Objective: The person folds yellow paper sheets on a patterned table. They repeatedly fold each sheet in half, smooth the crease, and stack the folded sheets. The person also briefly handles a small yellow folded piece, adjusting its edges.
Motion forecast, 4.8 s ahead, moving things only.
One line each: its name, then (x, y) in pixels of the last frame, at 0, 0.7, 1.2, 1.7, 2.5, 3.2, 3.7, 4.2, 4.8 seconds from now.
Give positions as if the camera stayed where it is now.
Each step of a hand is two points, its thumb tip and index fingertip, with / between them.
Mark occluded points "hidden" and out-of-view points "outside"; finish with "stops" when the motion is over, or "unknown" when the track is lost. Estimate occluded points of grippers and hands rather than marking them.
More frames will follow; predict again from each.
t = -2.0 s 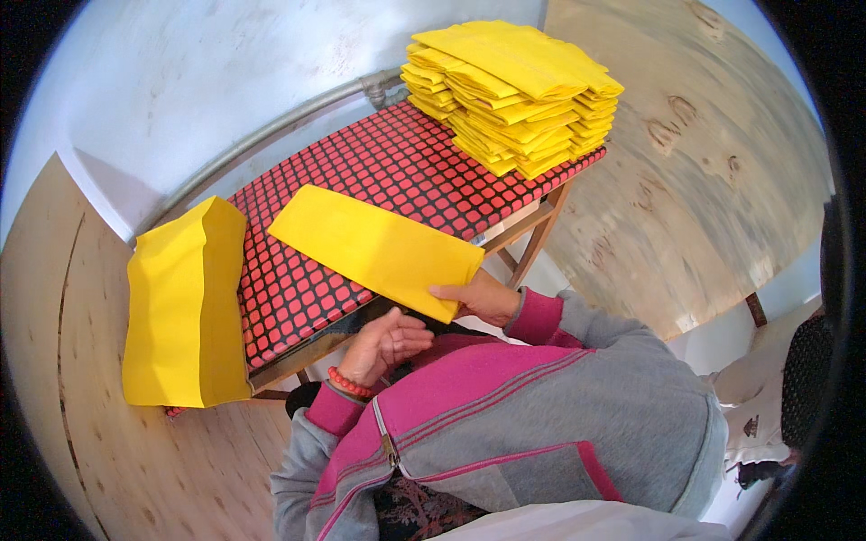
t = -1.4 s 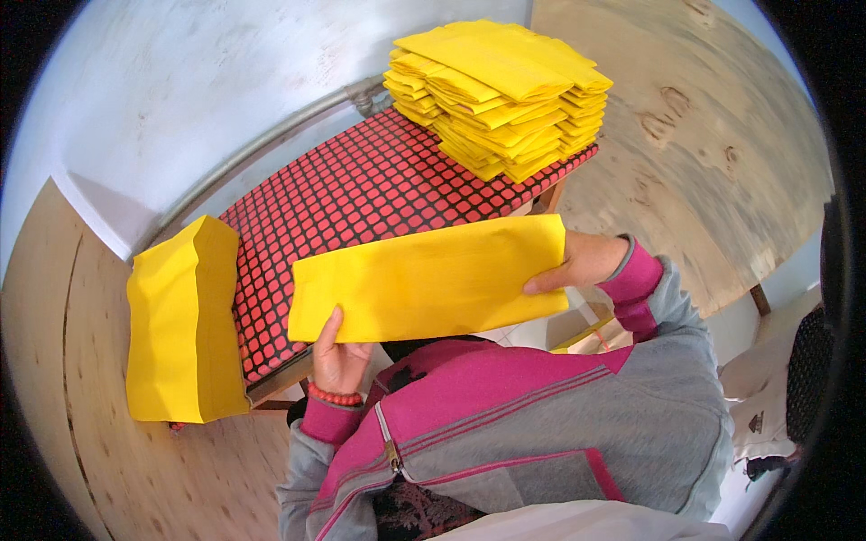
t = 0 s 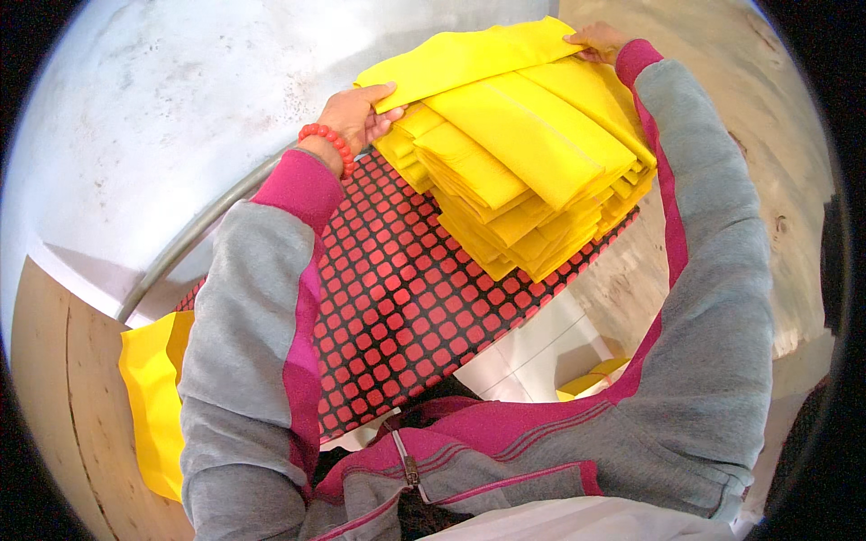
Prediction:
bunch of thin yellow paper sheets: (152, 399) (152, 399) (152, 399) (152, 399) (152, 399) (186, 426) (193, 433) (208, 439) (204, 438)
left hand: (391, 80)/(394, 88) (335, 94)/(345, 99) (170, 459)/(179, 442) (294, 528)/(298, 521) outside/(237, 535) (181, 509)/(175, 492) (185, 510)/(179, 493) (191, 503)/(189, 500) (193, 504)/(186, 501)
right hand: (560, 35)/(564, 39) outside (440, 439)/(446, 442) (350, 424)/(342, 416) (354, 469)/(347, 464) (208, 507)/(195, 507) (197, 501)/(191, 500) stops

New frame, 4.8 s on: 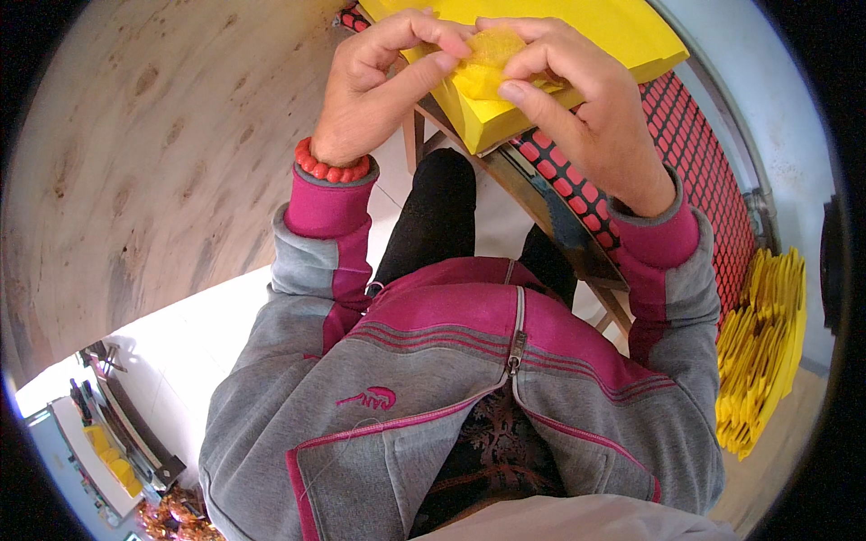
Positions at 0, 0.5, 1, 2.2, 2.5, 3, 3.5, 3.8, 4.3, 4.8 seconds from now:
bunch of thin yellow paper sheets: (490, 57) (494, 53) (494, 53) (495, 53) (490, 52) (493, 51) (495, 98) (497, 94) (501, 87) (533, 41)
left hand: (442, 64)/(445, 49) (445, 56)/(446, 42) (443, 69)/(450, 53) (449, 74)/(451, 59) (445, 57)/(440, 44) (431, 59)/(448, 59) (451, 68)/(474, 63) (451, 65)/(474, 62) (435, 61)/(457, 59) (447, 61)/(477, 59)
right hand: (510, 90)/(516, 76) (514, 90)/(523, 67) (509, 89)/(517, 74) (509, 88)/(523, 72) (512, 94)/(528, 73) (511, 93)/(522, 80) (521, 80)/(532, 53) (485, 274)/(483, 261) (563, 224)/(572, 217) (526, 275)/(531, 253)

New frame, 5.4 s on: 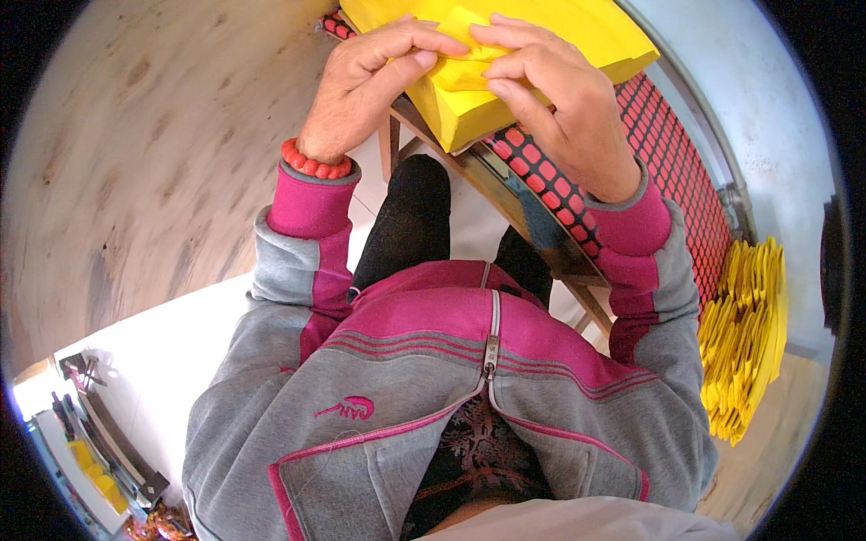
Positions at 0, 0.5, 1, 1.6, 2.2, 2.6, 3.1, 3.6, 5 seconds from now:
left hand: (421, 58)/(453, 56) (417, 70)/(429, 58) (419, 48)/(415, 35) (419, 56)/(418, 47) (416, 61)/(422, 55) (420, 56)/(418, 47) (415, 69)/(424, 59) (435, 63)/outside (415, 78)/(449, 70)
right hand: (497, 83)/(495, 71) (496, 76)/(501, 68) (492, 92)/(502, 71) (500, 81)/(519, 62) (491, 86)/(505, 72) (499, 83)/(515, 66) (491, 89)/(502, 74) (493, 86)/(507, 71) (489, 93)/(496, 75)

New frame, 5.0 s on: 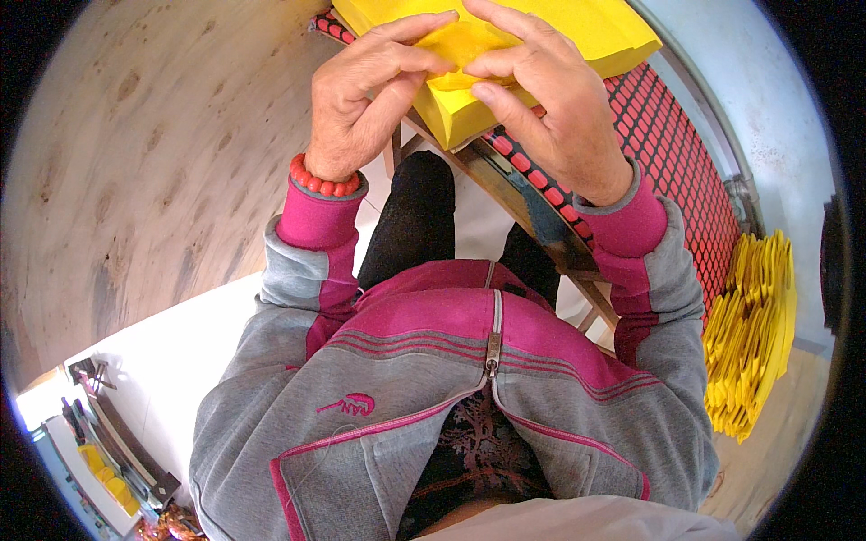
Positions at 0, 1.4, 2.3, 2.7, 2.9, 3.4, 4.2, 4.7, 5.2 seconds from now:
bunch of thin yellow paper sheets: (463, 43) (476, 86) (437, 92) (465, 69) (496, 51) (461, 34) stops
left hand: (406, 75)/(441, 65) (423, 64)/(441, 49) (406, 56)/(437, 43) (411, 53)/(439, 46) (404, 51)/(436, 44) (402, 53)/(438, 45) (417, 57)/(417, 43) (406, 62)/(412, 55) (410, 50)/(406, 37)
right hand: (482, 88)/(489, 69) (535, 119)/(547, 79) (524, 224)/(536, 201) (550, 220)/(560, 210) (534, 241)/(547, 225) (480, 85)/(481, 51) (483, 82)/(506, 58) stops

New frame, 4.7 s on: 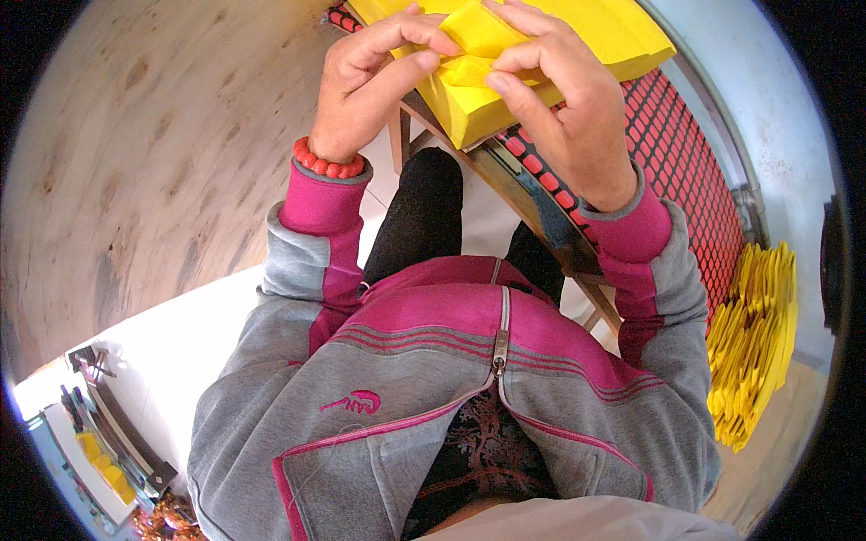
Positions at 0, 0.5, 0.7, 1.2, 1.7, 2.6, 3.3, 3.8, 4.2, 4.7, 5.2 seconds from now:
left hand: (421, 58)/(427, 51) (425, 46)/(421, 33) (422, 48)/(421, 36) (428, 54)/(425, 40) (421, 61)/(431, 53) (421, 52)/(423, 43) (422, 48)/(417, 37) (429, 67)/(434, 55) (421, 47)/(413, 37) (416, 73)/(435, 57) (428, 66)/(430, 53)

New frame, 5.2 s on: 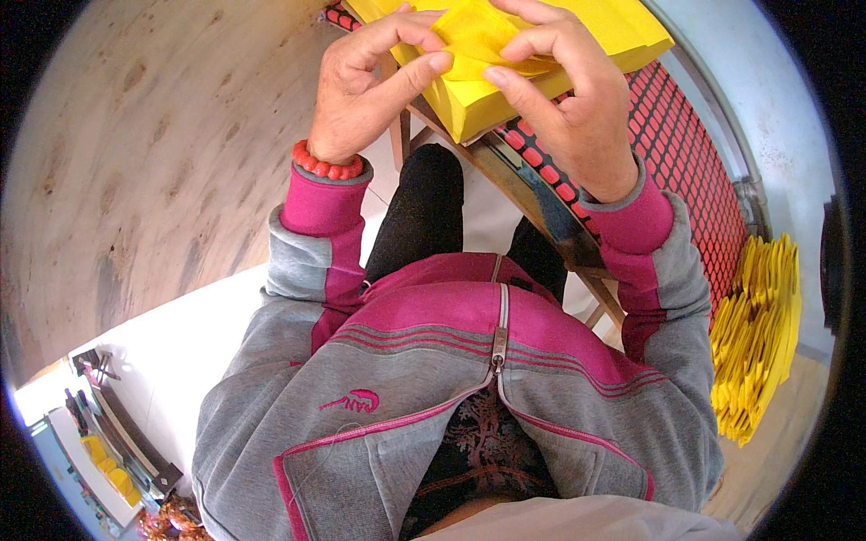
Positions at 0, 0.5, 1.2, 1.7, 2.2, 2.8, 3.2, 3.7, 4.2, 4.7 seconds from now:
bunch of thin yellow paper sheets: (476, 37) (472, 33) (488, 60) (449, 92) (460, 61) (492, 29) (474, 28) (483, 26) stops
left hand: (424, 61)/(425, 48) (417, 44)/(418, 37) (427, 68)/(441, 56) (418, 50)/(442, 45) (400, 41)/(426, 29) (426, 50)/(457, 50) (429, 58)/(456, 50) (437, 51)/(441, 41) (412, 50)/(416, 40) (418, 45)/(415, 34)
right hand: (496, 72)/(519, 59) (495, 74)/(506, 61) (530, 60)/(550, 43) (530, 239)/(536, 224) (557, 219)/(565, 214) (529, 128)/(540, 108) (502, 77)/(507, 61) (503, 70)/(526, 53) (500, 71)/(513, 61) (502, 74)/(523, 53)

